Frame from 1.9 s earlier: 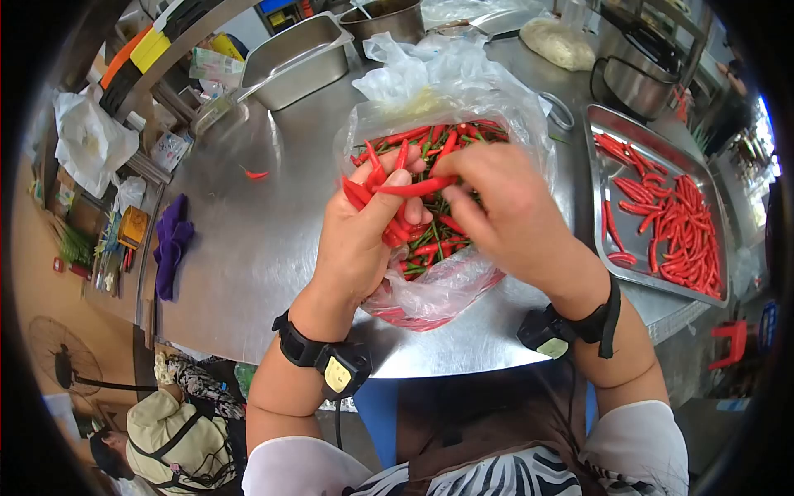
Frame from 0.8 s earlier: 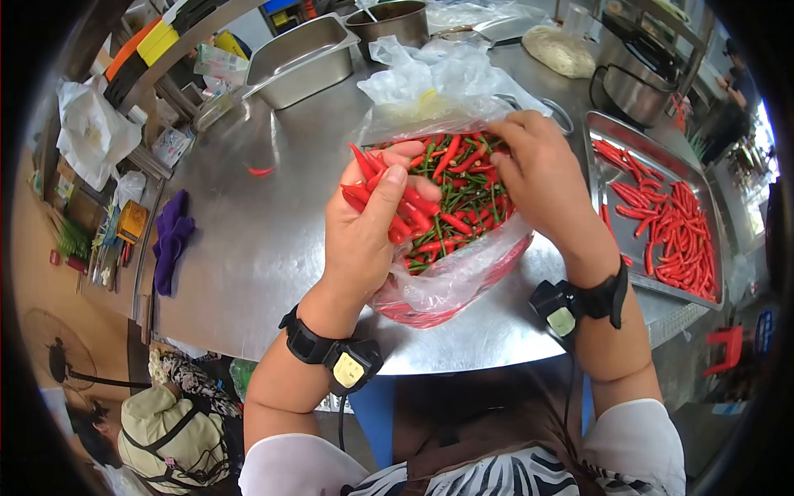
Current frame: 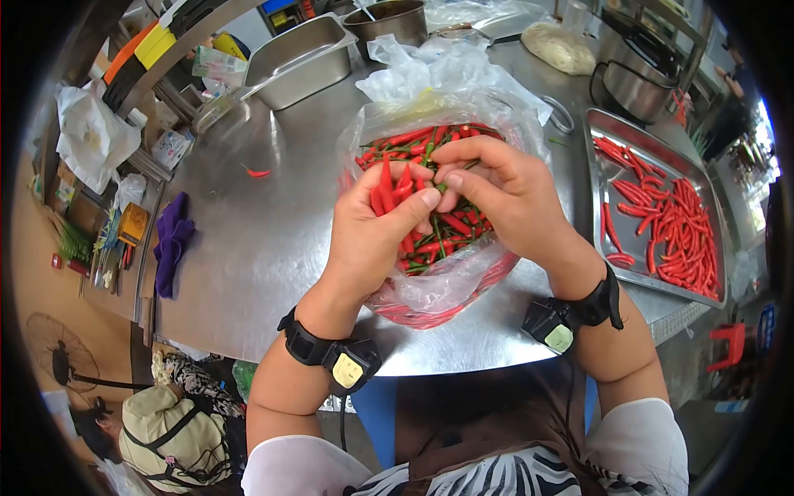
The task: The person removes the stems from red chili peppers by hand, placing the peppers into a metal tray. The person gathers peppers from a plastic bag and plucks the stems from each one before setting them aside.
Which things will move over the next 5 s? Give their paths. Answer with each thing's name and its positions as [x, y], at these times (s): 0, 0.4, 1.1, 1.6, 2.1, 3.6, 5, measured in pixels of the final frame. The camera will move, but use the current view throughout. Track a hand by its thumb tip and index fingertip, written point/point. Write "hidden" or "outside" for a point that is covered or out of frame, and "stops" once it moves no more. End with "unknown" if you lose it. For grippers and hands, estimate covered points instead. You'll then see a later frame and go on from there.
bunch of red chili peppers: [392, 196] [378, 196] [383, 202] [386, 195] [381, 199] [366, 198] [396, 208]
left hand: [430, 192]/[427, 176] [389, 163]/[398, 163] [390, 158]/[402, 160] [427, 187]/[421, 177] [411, 181]/[410, 173] [390, 166]/[391, 161] [408, 179]/[409, 173]
right hand: [450, 178]/[438, 171] [450, 197]/[454, 184] [476, 158]/[469, 143] [434, 213]/[437, 197] [444, 201]/[466, 203] [434, 214]/[440, 215] [466, 188]/[482, 178]

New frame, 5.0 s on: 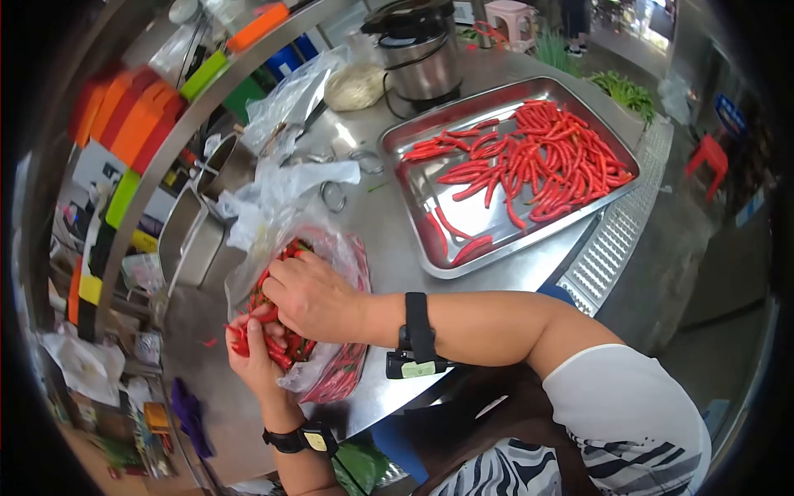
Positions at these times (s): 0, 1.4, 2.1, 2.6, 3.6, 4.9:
clear plastic bag of chili peppers: [301, 310] [297, 311] [298, 336] [328, 348] [315, 333] [315, 333]
left hand: [255, 322]/[256, 316] [287, 388]/[265, 369] [344, 422]/[332, 413] [375, 443]/[359, 433] [347, 456]/[334, 447] [303, 452]/[300, 446]
right hand: [281, 310]/[281, 301] [291, 294]/[287, 288] [350, 376]/[321, 348] [417, 369]/[401, 370] [357, 416]/[356, 409] [345, 409]/[341, 399]

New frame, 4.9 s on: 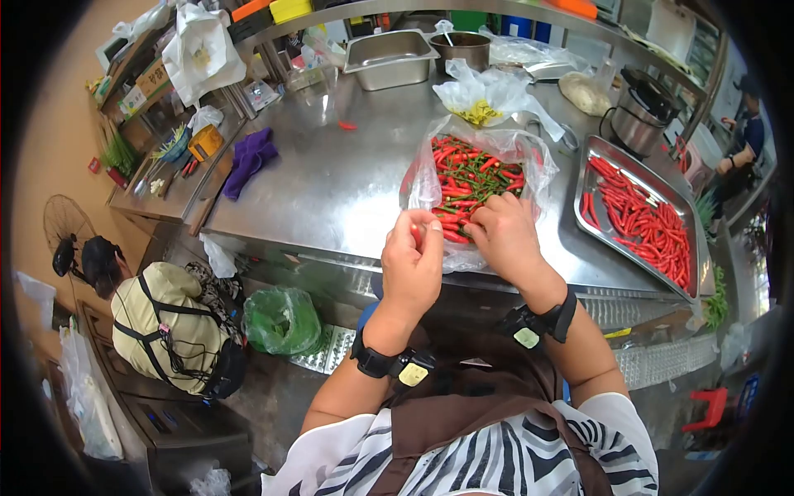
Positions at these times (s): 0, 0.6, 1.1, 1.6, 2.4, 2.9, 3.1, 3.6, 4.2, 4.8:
bunch of red chili peppers: hidden hidden [456, 192] [469, 212] [433, 227] [454, 209] [443, 206] [457, 208] [415, 216] [453, 216]
left hand: [430, 225]/[429, 221] [482, 203]/[488, 201] [461, 191]/[468, 184] [484, 207]/[487, 208] [450, 217]/[454, 223] [473, 208]/[473, 197] [456, 197]/[462, 191] [472, 195]/[478, 189] [419, 194]/[428, 184] [476, 217]/[476, 202]
right hand: [469, 235]/[479, 224] [504, 210]/[510, 199] [499, 221]/[503, 216] [502, 192]/[497, 194] [506, 228]/[497, 224] [481, 217]/[480, 205] [483, 216]/[484, 203] [485, 205]/[496, 211] [493, 223]/[496, 210] [490, 193]/[488, 194]

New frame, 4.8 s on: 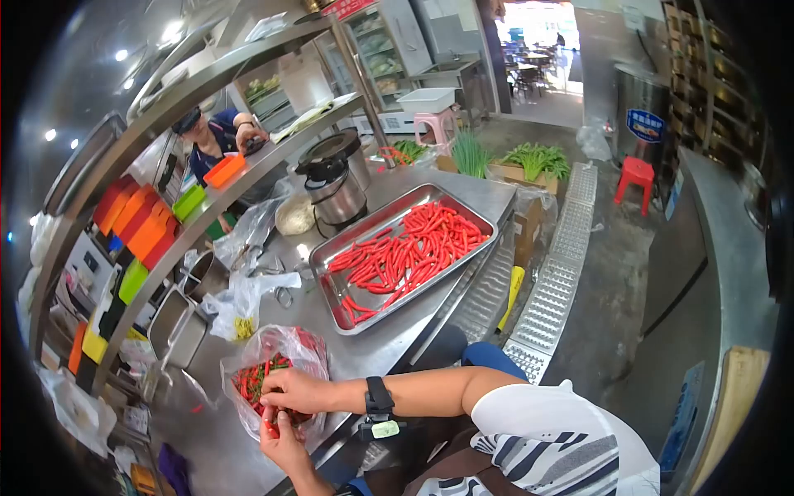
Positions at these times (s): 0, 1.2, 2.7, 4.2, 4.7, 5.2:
bunch of red chili peppers: [273, 425] [257, 449] [258, 428] [254, 430] [254, 452] [269, 427]
left hand: [283, 413]/[277, 403] [255, 433]/[264, 436] [260, 415]/[266, 414] [245, 420]/[254, 418] [237, 443]/[243, 438] [275, 412]/[265, 405]
right hand: [265, 401]/[269, 398] [284, 414]/[278, 412] [275, 413]/[273, 406] [279, 422]/[278, 407] [292, 401]/[283, 404] [267, 399]/[264, 396]

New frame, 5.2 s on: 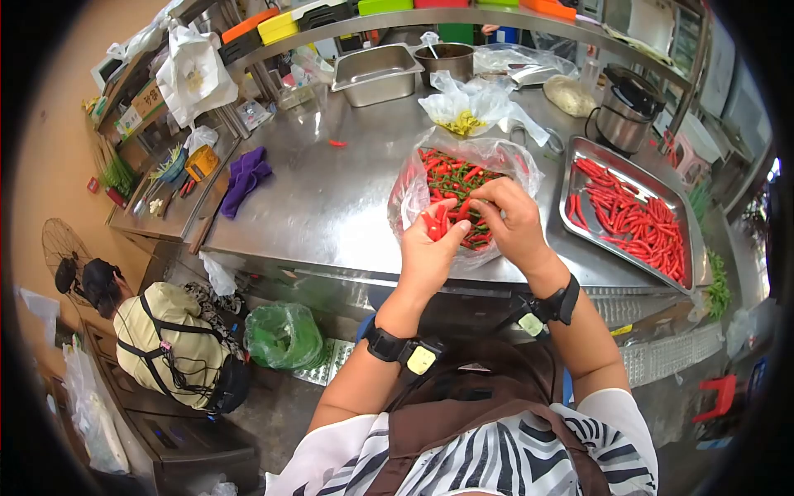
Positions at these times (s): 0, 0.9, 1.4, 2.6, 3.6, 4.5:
bunch of red chili peppers: [438, 224] [412, 235] [438, 218] hidden hidden hidden
left hand: [467, 220]/[457, 203] [435, 220]/[432, 223] [460, 211]/[460, 210] [595, 158]/[594, 162] [433, 259]/[437, 237] [433, 267]/[437, 241]
right hand: [477, 203]/[479, 198] [479, 243]/[480, 237] [478, 218]/[486, 220] [601, 283]/[609, 282] [662, 250]/[662, 249] [659, 257]/[665, 257]

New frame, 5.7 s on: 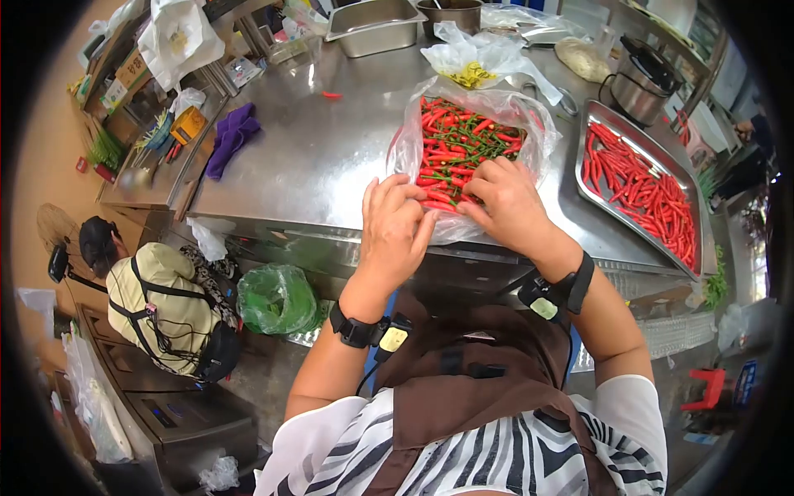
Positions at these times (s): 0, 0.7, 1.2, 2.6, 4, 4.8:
bunch of red chili peppers: hidden hidden [409, 158] [467, 63] [455, 88] [429, 69]
left hand: [428, 215]/[427, 208] [431, 202]/[435, 181] [411, 164]/[409, 158] [478, 60]/[487, 65] [479, 88]/[478, 85] [434, 59]/[440, 54]
right hand: [465, 207]/[473, 195] [451, 197]/[458, 189] [476, 151]/[477, 150] [489, 62]/[489, 65] [487, 96]/[484, 78] [477, 134]/[477, 127]

